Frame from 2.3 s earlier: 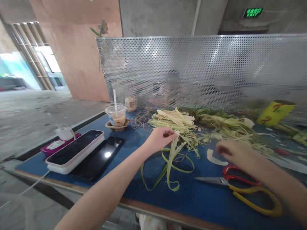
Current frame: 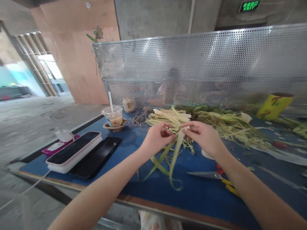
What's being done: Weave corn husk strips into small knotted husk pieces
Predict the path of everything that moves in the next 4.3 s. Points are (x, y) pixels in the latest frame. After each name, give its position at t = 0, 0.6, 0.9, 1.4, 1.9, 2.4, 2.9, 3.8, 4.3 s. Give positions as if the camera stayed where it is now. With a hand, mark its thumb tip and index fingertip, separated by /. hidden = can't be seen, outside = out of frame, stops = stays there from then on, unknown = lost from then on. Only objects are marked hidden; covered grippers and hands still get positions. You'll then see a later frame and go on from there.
bunch of long green corn husk strips: (173, 150) (188, 126) (204, 121) (193, 156) (172, 157) (169, 156) (175, 157) (178, 153) (181, 153)
left hand: (177, 137)/(174, 130) (169, 152)/(170, 144) (146, 150)/(147, 150) (163, 145)/(161, 141) (164, 133)/(164, 136) (166, 130)/(164, 126) (144, 161)/(143, 162) (178, 137)/(172, 137) (177, 134)/(169, 131)
right hand: (181, 130)/(182, 129) (216, 96)/(216, 98) (233, 92)/(232, 94) (183, 124)/(184, 127) (175, 130)/(177, 131) (177, 128)/(181, 129) (180, 126)/(183, 126) (179, 128)/(181, 122) (177, 131)/(178, 130)

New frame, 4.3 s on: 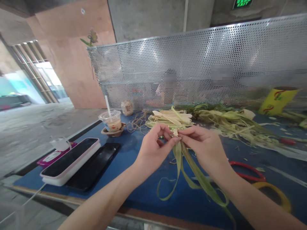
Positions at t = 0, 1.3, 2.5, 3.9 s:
scissors with red and yellow handles: (240, 179) (240, 179) (240, 179) (235, 188)
bunch of long green corn husk strips: (185, 160) (183, 163) (174, 161) (158, 170)
left hand: (178, 138)/(170, 135) (172, 137)/(172, 128) (171, 132)/(175, 129) (175, 138)/(174, 138)
right hand: (178, 135)/(179, 134) (176, 139)/(176, 135) (176, 144)/(172, 138) (261, 195)/(239, 184)

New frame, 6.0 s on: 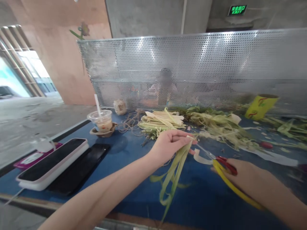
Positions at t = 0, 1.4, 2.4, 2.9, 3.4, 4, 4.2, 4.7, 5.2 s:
scissors with red and yellow handles: (217, 162) (192, 173) stops
bunch of long green corn husk strips: (177, 163) (138, 136) (132, 135) (129, 132) (149, 152) (140, 140) (142, 140) (145, 135) (148, 143)
left hand: (192, 138)/(192, 138) (121, 108)/(121, 108) (126, 107)/(129, 105) (116, 104)/(118, 101) (151, 124)/(157, 120) (123, 108)/(124, 107) (122, 111)/(122, 110) (117, 122)/(117, 120) (121, 143)/(119, 141)
right hand: (216, 165)/(225, 172) (151, 160)/(145, 165) (151, 167)/(149, 156) (166, 187)/(163, 186) (144, 159)/(142, 162) (154, 164)/(151, 175) (156, 162)/(154, 172) (170, 142)/(177, 156) (175, 134)/(186, 146)

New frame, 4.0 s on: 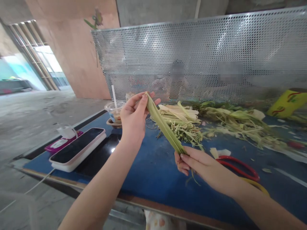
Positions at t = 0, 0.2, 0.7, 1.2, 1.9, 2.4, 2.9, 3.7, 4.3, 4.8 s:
bunch of long green corn husk strips: (166, 129) (166, 130) (168, 125) (171, 133) (168, 140) (157, 153) (160, 156) (167, 163) (178, 170) (179, 169)
short piece of twine: (182, 156) (182, 156) (182, 156) (182, 156) (182, 156) (182, 156) (181, 157) (184, 147) (189, 138) (189, 138)
left hand: (148, 95)/(149, 95) (145, 100)/(144, 99) (137, 111)/(138, 110) (142, 132)/(139, 131) (193, 129)/(204, 137) (185, 129)/(184, 141) (172, 123)/(171, 129) (178, 129)/(177, 137) (187, 134)/(184, 132) (187, 133)/(182, 137)
right hand: (179, 154)/(176, 164) (181, 153)/(179, 163) (196, 133)/(205, 148) (204, 125)/(215, 138) (187, 120)/(187, 131) (194, 122)/(208, 135) (188, 159)/(185, 159) (187, 139)/(185, 135) (191, 138)/(194, 136) (190, 142)/(191, 140)

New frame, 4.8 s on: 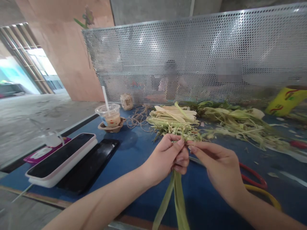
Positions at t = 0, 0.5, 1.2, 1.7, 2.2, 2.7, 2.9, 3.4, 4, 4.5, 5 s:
bunch of long green corn husk strips: (177, 182) (174, 183) (177, 187) (172, 184) (164, 182) (164, 185) (161, 191) (162, 199) (166, 197) (168, 192) (168, 192)
short piece of twine: (188, 144) (193, 146) (194, 147) (193, 144) (188, 144) (189, 150) (189, 155) (189, 149) (192, 149) (192, 143) (194, 152)
left hand: (184, 138)/(179, 143) (189, 141)/(180, 148) (194, 145)/(190, 151) (191, 143)/(188, 150) (187, 137)/(183, 145) (188, 139)/(185, 147) (192, 145)/(187, 151) (192, 145)/(187, 152) (190, 143)/(188, 152) (192, 146)/(190, 144) (198, 159)/(198, 149)
right hand: (189, 149)/(189, 146) (196, 145)/(187, 134) (194, 146)/(196, 155) (196, 144)/(199, 160) (194, 149)/(191, 143) (200, 155)/(194, 155) (200, 163)/(191, 161) (198, 153)/(190, 147) (199, 151)/(195, 156) (197, 146)/(196, 152) (196, 152)/(200, 159)

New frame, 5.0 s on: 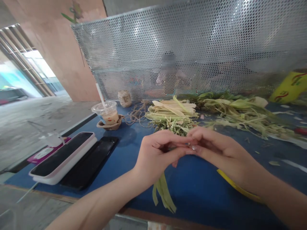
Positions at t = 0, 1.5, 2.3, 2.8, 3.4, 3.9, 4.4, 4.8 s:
bunch of long green corn husk strips: (162, 185) (166, 185) (164, 190) (163, 195) (162, 188) (162, 189) (167, 191) (164, 189)
short piece of twine: (189, 145) (188, 141) (191, 144) (191, 140) (187, 140) (182, 143) (189, 146) (188, 135)
left hand: (192, 151)/(192, 142) (182, 137)/(176, 114) (189, 148)/(194, 162) (188, 143)/(189, 147) (185, 138)/(185, 141) (185, 136)/(182, 139) (190, 137)/(186, 142) (188, 137)/(186, 141)
right hand: (191, 144)/(194, 151) (191, 141)/(190, 145) (195, 139)/(197, 148) (193, 138)/(193, 144) (193, 145)/(188, 148) (197, 159)/(180, 154) (193, 149)/(188, 153) (195, 140)/(195, 150)

